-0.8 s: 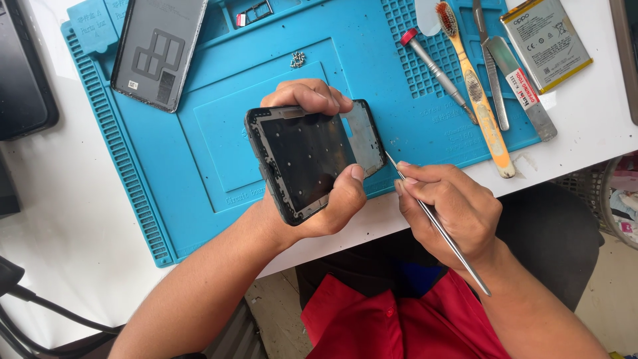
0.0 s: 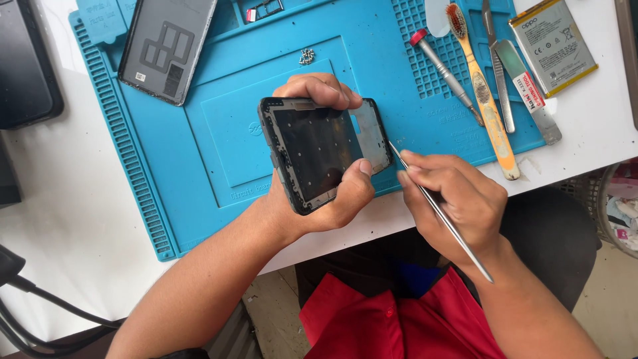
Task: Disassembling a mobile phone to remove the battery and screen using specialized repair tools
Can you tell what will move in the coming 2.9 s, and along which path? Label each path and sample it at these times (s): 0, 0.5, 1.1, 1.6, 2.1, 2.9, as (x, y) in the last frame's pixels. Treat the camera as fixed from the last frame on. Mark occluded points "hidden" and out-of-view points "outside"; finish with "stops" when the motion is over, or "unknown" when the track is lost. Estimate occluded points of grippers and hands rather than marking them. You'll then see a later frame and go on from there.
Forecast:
thin metal pry tool: (442, 212) (452, 222) (441, 214) (459, 220) (459, 220) (450, 213)

